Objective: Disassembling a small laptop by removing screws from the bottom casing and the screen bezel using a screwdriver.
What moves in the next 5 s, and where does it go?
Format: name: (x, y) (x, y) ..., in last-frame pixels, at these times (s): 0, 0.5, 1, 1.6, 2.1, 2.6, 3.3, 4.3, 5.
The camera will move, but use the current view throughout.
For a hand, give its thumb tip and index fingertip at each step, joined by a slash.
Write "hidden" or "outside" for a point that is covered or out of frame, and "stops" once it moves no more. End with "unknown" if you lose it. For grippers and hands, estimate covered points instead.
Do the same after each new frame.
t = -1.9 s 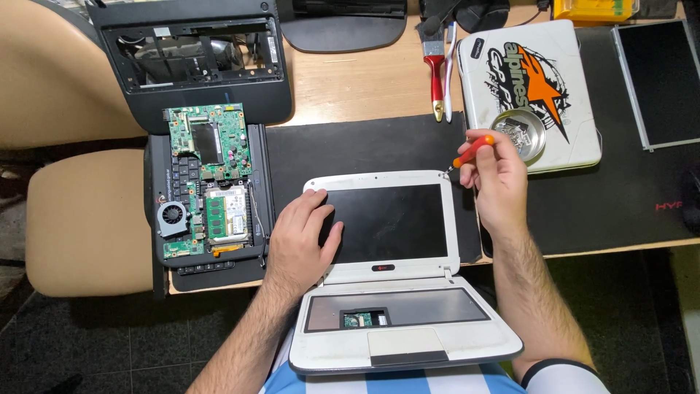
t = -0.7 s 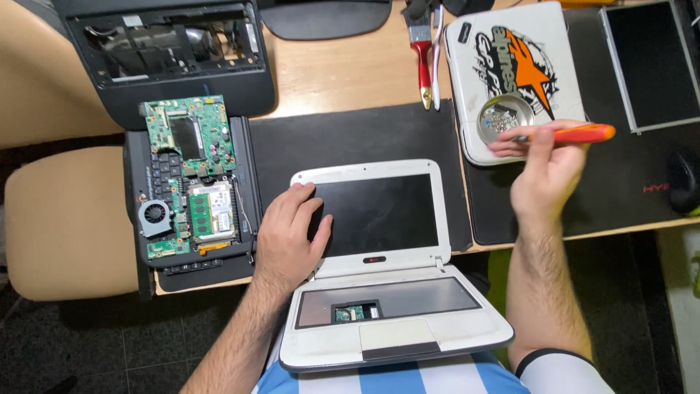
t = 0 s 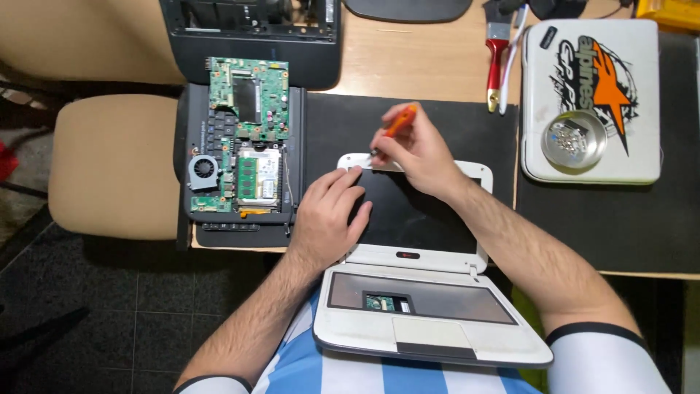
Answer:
orange and red screwdriver: (396, 126) (367, 125) (350, 153) (348, 140) (351, 138) (349, 139) (349, 139) (348, 138) (357, 125)
right hand: (379, 140)/(385, 120) (354, 140)/(360, 120) (339, 146)/(329, 135) (352, 128)/(332, 130) (343, 135)/(345, 121) (345, 126)/(341, 127) (340, 136)/(344, 128) (348, 123)/(334, 116) (354, 120)/(344, 115)

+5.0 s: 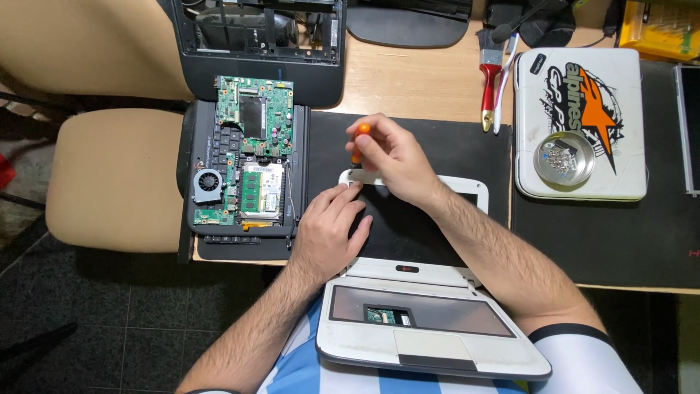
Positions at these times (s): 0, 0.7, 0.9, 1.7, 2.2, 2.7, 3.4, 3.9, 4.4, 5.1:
orange and red screwdriver: (360, 142) (629, 162) (640, 161) (386, 240) (365, 245) (358, 253) (345, 266) (344, 268) (354, 260) (355, 265)
left hand: (369, 217)/(363, 205) (362, 213)/(362, 200) (345, 210)/(352, 198) (343, 226)/(341, 219) stops
right hand: (358, 138)/(348, 133) (583, 158)/(619, 149) (601, 152)/(611, 153) (377, 254)/(371, 237) (358, 263)/(355, 242) (344, 285)/(345, 275) (341, 275)/(333, 272) (345, 264)/(332, 276) (346, 278)/(339, 258) (349, 284)/(340, 262)

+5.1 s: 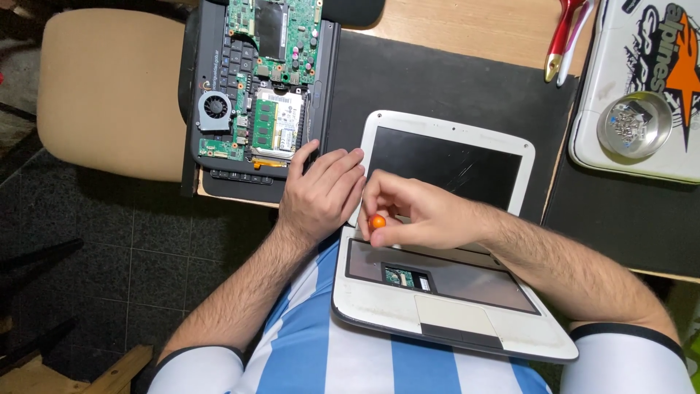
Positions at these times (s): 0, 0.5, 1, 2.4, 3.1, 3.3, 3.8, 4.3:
orange and red screwdriver: (376, 223) (369, 218) (372, 218) outside (583, 137) (585, 138) (565, 139) (578, 117)
left hand: (365, 176)/(363, 168) (363, 176)/(363, 168) (364, 176)/(363, 168) (367, 174)/(367, 172) (403, 171)/(402, 141) stops
right hand: (368, 243)/(360, 218) (369, 215)/(354, 226) (367, 238)/(353, 213) outside (557, 132)/(616, 107) (558, 133)/(618, 110) (539, 138)/(588, 118) (545, 135)/(610, 78)

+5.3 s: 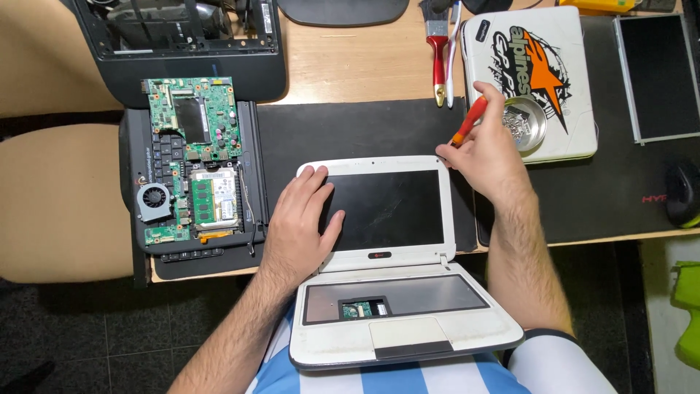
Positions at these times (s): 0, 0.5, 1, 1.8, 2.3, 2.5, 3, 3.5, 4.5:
orange and red screwdriver: (468, 123) (457, 110) (438, 121) (427, 112) (355, 119) (311, 127) (296, 132) (295, 152) (284, 153)
left hand: (341, 210)/(331, 186) (341, 210)/(331, 185) (310, 212)/(307, 200) (299, 218)/(301, 205) stops
right hand: (445, 153)/(478, 85) (437, 144)/(470, 69) (418, 151)/(444, 87) (413, 150)/(421, 88) (347, 159)/(345, 85) (307, 157)/(292, 93) (296, 163)/(274, 98) (294, 174)/(279, 136) (294, 173)/(265, 141)

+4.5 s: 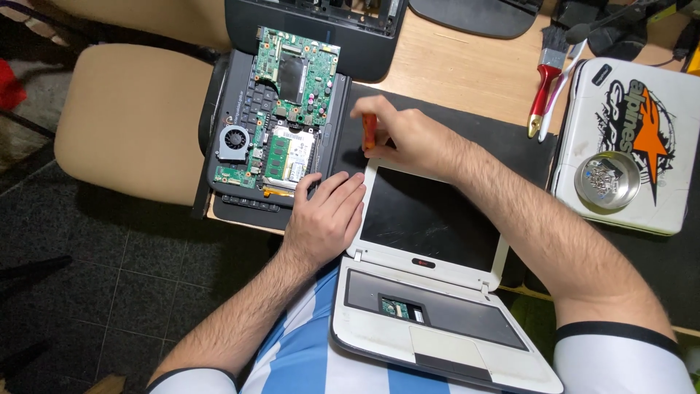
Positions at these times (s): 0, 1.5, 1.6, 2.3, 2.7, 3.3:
orange and red screwdriver: (370, 132) (433, 117) (433, 119) (423, 129) (429, 106) (468, 122)
left hand: (361, 201)/(364, 188) (361, 200)/(365, 186) (361, 201)/(366, 187) (363, 200)/(367, 186) (372, 194)/(369, 187) (402, 173)/(395, 163)
right hand: (371, 155)/(357, 115) (408, 146)/(432, 103) (408, 147)/(432, 104) (409, 149)/(422, 115) (409, 133)/(424, 84) (443, 150)/(466, 96)

